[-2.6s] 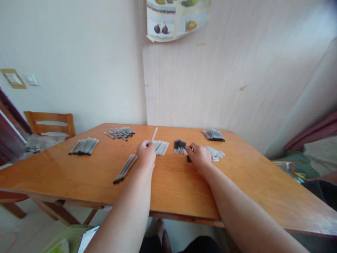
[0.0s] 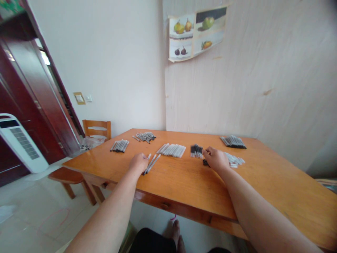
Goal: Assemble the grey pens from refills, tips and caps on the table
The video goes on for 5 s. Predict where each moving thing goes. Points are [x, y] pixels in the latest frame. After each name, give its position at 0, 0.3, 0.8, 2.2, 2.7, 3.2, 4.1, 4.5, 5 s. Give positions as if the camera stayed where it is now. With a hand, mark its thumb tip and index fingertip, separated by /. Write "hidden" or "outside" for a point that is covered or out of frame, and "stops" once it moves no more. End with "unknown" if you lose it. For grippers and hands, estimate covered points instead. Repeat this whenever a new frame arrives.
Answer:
grey pen: [147, 159] [147, 158] [167, 148] [192, 152] [187, 152] [187, 152] [185, 145] stops
left hand: [148, 159]/[146, 161] [149, 159]/[146, 163] [172, 151]/[172, 152] [196, 151]/[197, 154] [190, 150]/[190, 149] [190, 149]/[190, 149] [187, 145]/[185, 144] [191, 146]/[190, 146] [191, 145]/[189, 147]
right hand: [204, 151]/[206, 155] [204, 151]/[207, 155] [205, 146]/[204, 152] [236, 139]/[234, 143] unknown

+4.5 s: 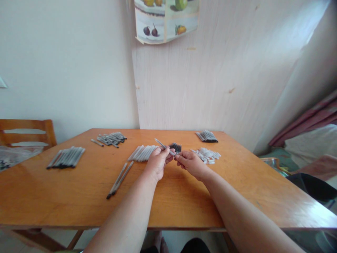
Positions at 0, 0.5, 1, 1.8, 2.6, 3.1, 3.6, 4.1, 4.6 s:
grey pen: [165, 148] [164, 147] [164, 148] [164, 148] [162, 149] [160, 150] [160, 150] [162, 150] [156, 148]
left hand: [170, 149]/[169, 149] [170, 148]/[167, 150] [170, 148]/[168, 150] [170, 148]/[168, 151] [169, 147]/[166, 151] [165, 147]/[164, 151] [166, 147]/[165, 151] [169, 147]/[168, 151] [162, 144]/[162, 148]
right hand: [176, 157]/[178, 162] [176, 156]/[176, 164] [175, 158]/[177, 161] [176, 157]/[177, 160] [176, 161]/[178, 160] [194, 154]/[194, 156] [195, 156]/[195, 158] [177, 157]/[177, 161] [181, 156]/[181, 158]

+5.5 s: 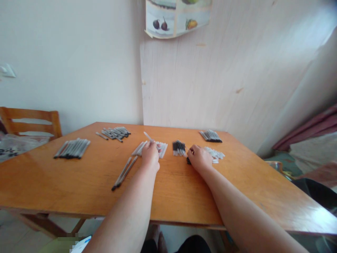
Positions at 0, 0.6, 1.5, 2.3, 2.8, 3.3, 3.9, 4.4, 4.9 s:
grey pen: [151, 141] [154, 140] [155, 137] [138, 147] [140, 146] [136, 148] stops
grey pen: [127, 171] [127, 171] [127, 171] hidden hidden [133, 160] [148, 159] [184, 151] [186, 150]
left hand: [156, 141]/[157, 143] [159, 142]/[158, 141] [157, 141]/[154, 137] [140, 149]/[140, 148] [139, 147]/[139, 149] [133, 163]/[131, 165] [152, 163]/[150, 167] [183, 153]/[183, 154] [187, 152]/[188, 157]
right hand: [191, 150]/[192, 153] [187, 154]/[186, 155] [194, 146]/[194, 148] [193, 146]/[192, 148] [193, 146]/[192, 147] [193, 146]/[192, 147] [186, 149]/[186, 154] [190, 143]/[189, 150] [192, 141]/[195, 148]

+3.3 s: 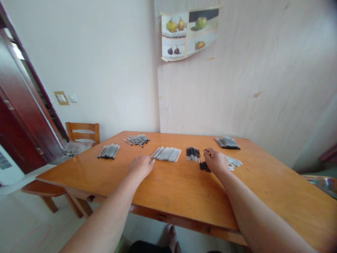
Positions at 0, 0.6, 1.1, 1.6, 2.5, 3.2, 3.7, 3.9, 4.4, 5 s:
grey pen: [152, 162] [164, 161] [194, 155] [197, 154] [178, 154] [179, 153] [180, 150] [180, 150] stops
left hand: [152, 164]/[150, 166] [167, 165]/[165, 168] [195, 157]/[195, 158] [199, 156]/[200, 161] [181, 151]/[183, 150] [181, 149]/[181, 149] [181, 147]/[180, 148] [181, 147]/[180, 148] [185, 149]/[184, 150] [184, 148]/[183, 151]
right hand: [206, 152]/[205, 153] [199, 154]/[198, 159] [201, 148]/[201, 155] [203, 146]/[206, 153] [230, 153]/[229, 153] [223, 156]/[225, 155] [194, 158]/[195, 164] [189, 159]/[189, 165] [191, 156]/[193, 162] [191, 156]/[191, 162]

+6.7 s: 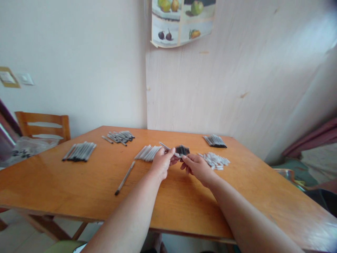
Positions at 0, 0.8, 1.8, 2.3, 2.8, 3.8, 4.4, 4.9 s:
grey pen: [169, 150] [167, 151] [168, 150] [170, 149] [145, 145] [153, 143] [154, 143] [153, 146]
black pen refill: hidden hidden hidden hidden [184, 146] [189, 154] stops
left hand: [176, 148]/[173, 152] [172, 147]/[171, 151] [174, 147]/[172, 151] [175, 148]/[173, 150] [148, 142]/[151, 145] [160, 149]/[158, 146] [156, 149]/[157, 147] [153, 152]/[152, 151]
right hand: [183, 157]/[183, 164] [186, 160]/[187, 161] [193, 157]/[193, 161] [186, 159]/[186, 162] [200, 154]/[198, 157] [190, 158]/[192, 160] [189, 158]/[190, 159] [197, 152]/[197, 156]

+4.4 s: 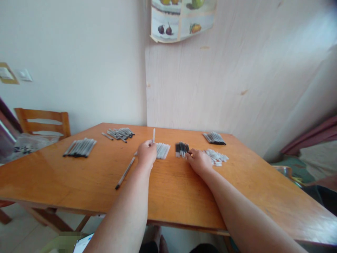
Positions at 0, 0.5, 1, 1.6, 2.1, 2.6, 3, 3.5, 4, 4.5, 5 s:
grey pen: [153, 139] [152, 142] [147, 145] [147, 145] [140, 148] stops
grey pen: [126, 173] [126, 173] [126, 173] [126, 173] [127, 167] [129, 162] [179, 150] [193, 148] [195, 149] [177, 147] [172, 148]
left hand: [156, 145]/[156, 143] [152, 148]/[151, 147] [151, 151]/[152, 150] [153, 148]/[150, 147] [130, 163]/[124, 161] [130, 163]/[129, 165] [174, 155]/[174, 153] [189, 153]/[189, 153] [193, 153]/[193, 157] [179, 148]/[180, 149] [175, 147]/[175, 146]
right hand: [188, 154]/[189, 155] [196, 148]/[196, 153] [196, 148]/[196, 152] [196, 146]/[195, 150] [196, 147]/[196, 150] [196, 148]/[194, 152] [195, 144]/[189, 150] [200, 140]/[199, 148] [200, 140]/[200, 148] [222, 145]/[220, 145] [216, 154]/[215, 154]

